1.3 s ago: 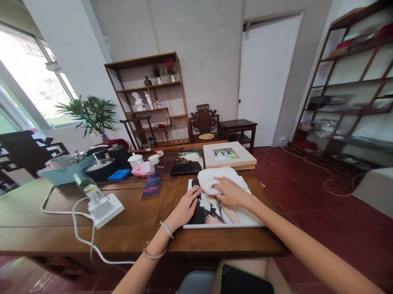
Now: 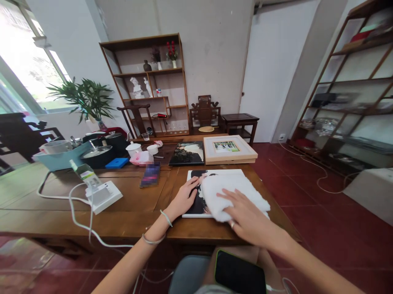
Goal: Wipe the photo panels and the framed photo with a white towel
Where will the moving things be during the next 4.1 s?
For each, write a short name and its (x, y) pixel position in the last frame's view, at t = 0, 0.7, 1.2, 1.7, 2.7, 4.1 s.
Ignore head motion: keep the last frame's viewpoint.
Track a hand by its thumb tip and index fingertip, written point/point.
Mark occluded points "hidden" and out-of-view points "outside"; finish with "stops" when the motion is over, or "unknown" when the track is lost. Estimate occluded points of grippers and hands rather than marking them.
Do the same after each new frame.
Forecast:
white towel: (232, 196) (209, 172) (230, 178) (232, 204) (243, 193) (236, 176)
left hand: (196, 190)/(203, 181) (192, 182)/(193, 172) (196, 186)/(197, 175) (198, 188)/(201, 179) (201, 190)/(203, 183) (198, 190)/(204, 182)
right hand: (235, 221)/(221, 216) (209, 184)/(204, 185) (226, 196)/(216, 190) (238, 232)/(223, 228) (252, 215)/(239, 213) (237, 193)/(227, 190)

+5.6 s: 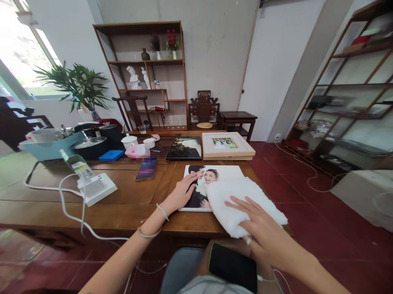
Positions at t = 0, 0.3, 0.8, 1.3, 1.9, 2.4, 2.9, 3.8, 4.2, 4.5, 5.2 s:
white towel: (244, 204) (231, 174) (231, 184) (222, 172) (234, 201) (220, 168) (232, 197) (227, 194) (222, 188) (218, 201) (201, 166)
right hand: (250, 234)/(237, 233) (234, 191)/(223, 188) (232, 205)/(219, 200) (223, 189)/(213, 185) (236, 227)/(221, 224) (218, 181)/(210, 179) (229, 223)/(217, 216) (223, 218)/(212, 212) (209, 206)/(203, 201) (204, 226)/(198, 220) (204, 176)/(198, 176)

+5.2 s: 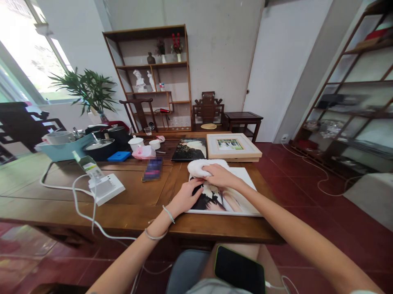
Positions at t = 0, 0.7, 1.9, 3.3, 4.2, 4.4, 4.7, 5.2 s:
white towel: (206, 167) (242, 182) (240, 178) (240, 173) (233, 179) (237, 198) (231, 180) (229, 178)
right hand: (209, 178)/(204, 178) (241, 204)/(233, 202) (239, 199)/(228, 194) (238, 190)/(229, 187) (227, 197)/(218, 192) (232, 223)/(223, 218) (225, 200)/(216, 194) (222, 197)/(214, 191)

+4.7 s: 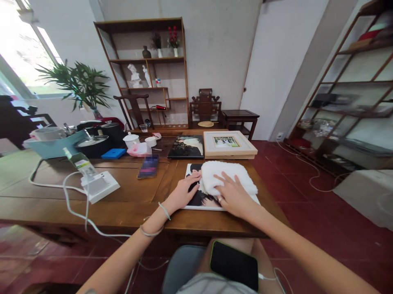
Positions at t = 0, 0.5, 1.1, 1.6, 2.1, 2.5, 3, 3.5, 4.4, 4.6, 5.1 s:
white towel: (227, 177) (225, 175) (224, 173) (229, 190) (232, 179) (226, 202) (227, 171) (217, 168) (234, 176) (237, 166) (231, 182)
left hand: (201, 185)/(205, 179) (201, 185)/(205, 179) (200, 186)/(205, 179) (200, 186)/(205, 178) (198, 182)/(203, 173) (196, 179)/(202, 172) (201, 186)/(205, 183) stops
right hand: (221, 196)/(212, 191) (218, 193)/(210, 188) (216, 187)/(208, 182) (223, 210)/(214, 207) (225, 197)/(215, 191) (233, 231)/(222, 235) (231, 183)/(221, 185) (218, 180)/(209, 177) (224, 192)/(223, 190) (230, 180)/(227, 177) (241, 199)/(230, 201)

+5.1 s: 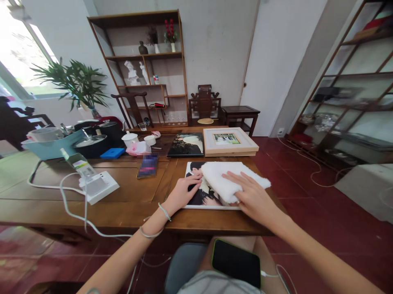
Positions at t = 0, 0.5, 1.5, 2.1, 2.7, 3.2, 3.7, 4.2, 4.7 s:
white towel: (232, 180) (241, 166) (242, 164) (243, 172) (241, 197) (234, 162) (242, 198) (226, 166) (232, 189)
left hand: (201, 185)/(206, 183) (201, 184)/(206, 182) (201, 185)/(205, 183) (201, 185)/(205, 183) (202, 185)/(206, 182) (202, 185)/(206, 182) (202, 185)/(206, 183) (201, 184)/(205, 180) (198, 183)/(203, 174)
right hand: (242, 197)/(231, 199) (244, 179)/(237, 177) (243, 178)/(232, 177) (245, 188)/(235, 189) (248, 221)/(236, 224) (239, 173)/(230, 174) (247, 225)/(233, 226) (223, 180)/(212, 177) (234, 211)/(219, 208)

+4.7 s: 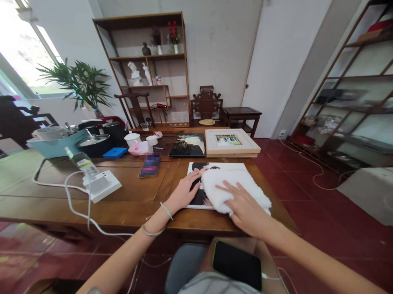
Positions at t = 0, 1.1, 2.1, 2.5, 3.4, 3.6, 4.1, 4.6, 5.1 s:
white towel: (233, 189) (243, 173) (220, 165) (241, 171) (227, 183) (242, 180) (226, 190) (287, 167) (248, 183)
white wedding photo panel: (219, 185) (221, 187) (220, 189) (221, 187) (218, 191) (220, 188) (219, 191) (237, 159) (214, 165)
left hand: (200, 184)/(205, 174) (197, 182)/(204, 174) (205, 187)/(207, 179) (196, 177)/(193, 170) (183, 171)/(184, 169) (195, 179)/(187, 168) (186, 171)/(183, 164) (194, 170)/(187, 158) (183, 166)/(186, 163)
right hand: (235, 212)/(220, 209) (234, 187)/(225, 182) (220, 175)/(212, 174) (240, 187)/(229, 183) (234, 207)/(220, 207) (241, 199)/(230, 198) (215, 215)/(216, 219) (248, 171)/(254, 165) (257, 162)/(250, 158)

